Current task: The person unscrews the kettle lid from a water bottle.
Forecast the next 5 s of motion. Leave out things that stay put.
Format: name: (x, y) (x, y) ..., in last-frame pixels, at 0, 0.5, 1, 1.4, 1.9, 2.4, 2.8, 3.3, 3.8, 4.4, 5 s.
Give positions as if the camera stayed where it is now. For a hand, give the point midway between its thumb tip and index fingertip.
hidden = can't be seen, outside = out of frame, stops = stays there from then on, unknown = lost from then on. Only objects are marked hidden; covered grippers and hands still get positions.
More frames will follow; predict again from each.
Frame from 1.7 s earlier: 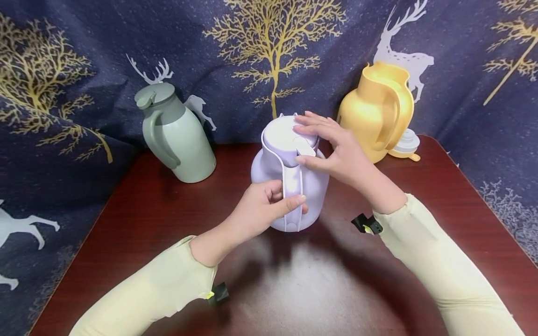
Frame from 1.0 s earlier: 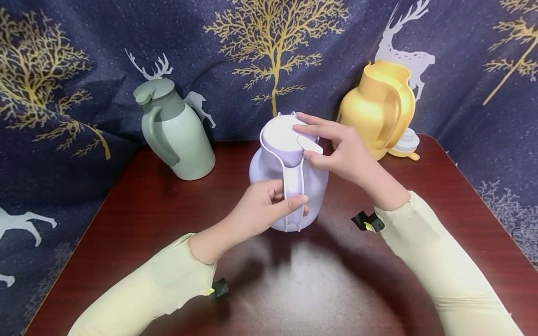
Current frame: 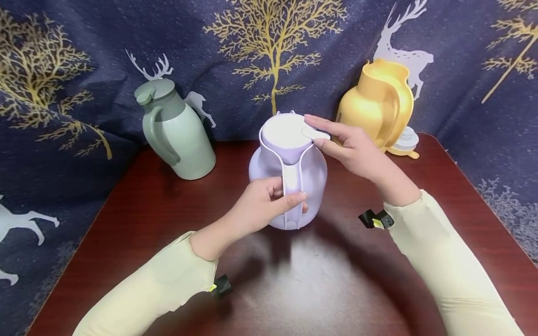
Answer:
right hand: (309, 131) (309, 124) (293, 126) (291, 131) (290, 130) (282, 131) (283, 131) (287, 131) (288, 131) (291, 132) (291, 122)

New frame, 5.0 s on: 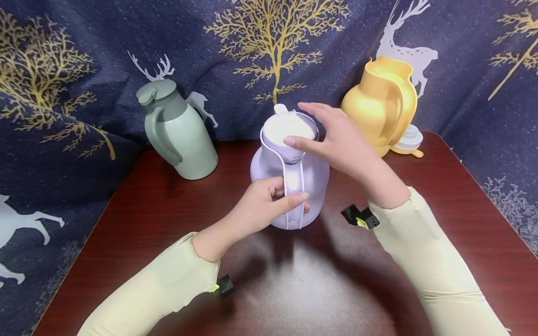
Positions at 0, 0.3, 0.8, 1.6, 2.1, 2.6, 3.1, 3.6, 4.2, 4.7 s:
right hand: (292, 122) (284, 127) (287, 129) (287, 123) (286, 130) (287, 130) (282, 122) (282, 129) (285, 130) (293, 121)

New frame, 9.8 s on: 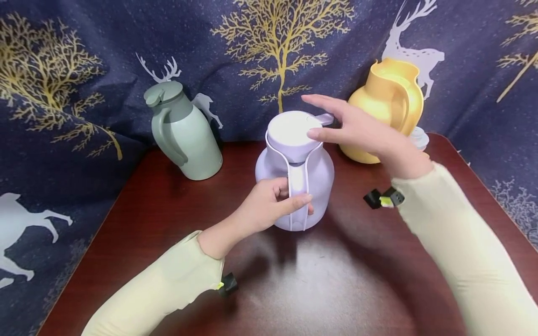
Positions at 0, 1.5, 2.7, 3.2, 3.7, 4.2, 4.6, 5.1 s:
right hand: (301, 118) (296, 127) (298, 127) (295, 126) (304, 124) (301, 130) (300, 127) (303, 119)

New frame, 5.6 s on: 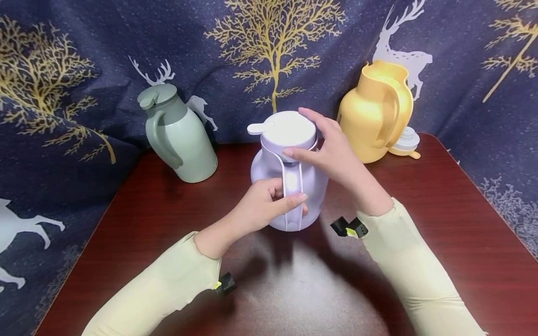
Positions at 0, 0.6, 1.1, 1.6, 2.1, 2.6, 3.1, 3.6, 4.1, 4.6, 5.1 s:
purple kettle lid: (288, 132) (289, 132) (288, 132) (289, 131) (288, 131) (289, 126) (293, 111) (301, 108) (321, 112) (347, 127) (359, 158)
right hand: (293, 129) (294, 127) (293, 129) (298, 120) (295, 127) (297, 120) (301, 103) (309, 98) (329, 101) (355, 118) (367, 150)

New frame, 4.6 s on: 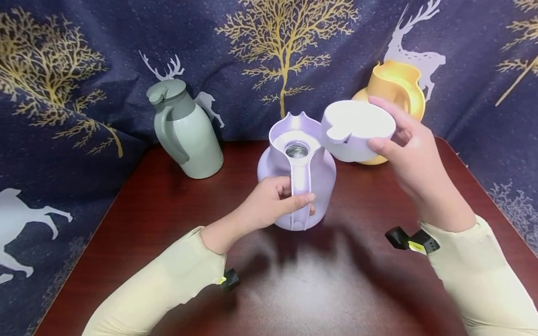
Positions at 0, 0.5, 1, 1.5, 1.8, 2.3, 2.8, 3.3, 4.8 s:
purple kettle lid: (357, 127) (368, 159) (371, 174) (369, 190) (368, 196) (366, 206) (372, 212) (360, 207) (347, 203)
right hand: (367, 118) (377, 151) (380, 169) (375, 185) (371, 192) (368, 202) (363, 206) (350, 204) (351, 203)

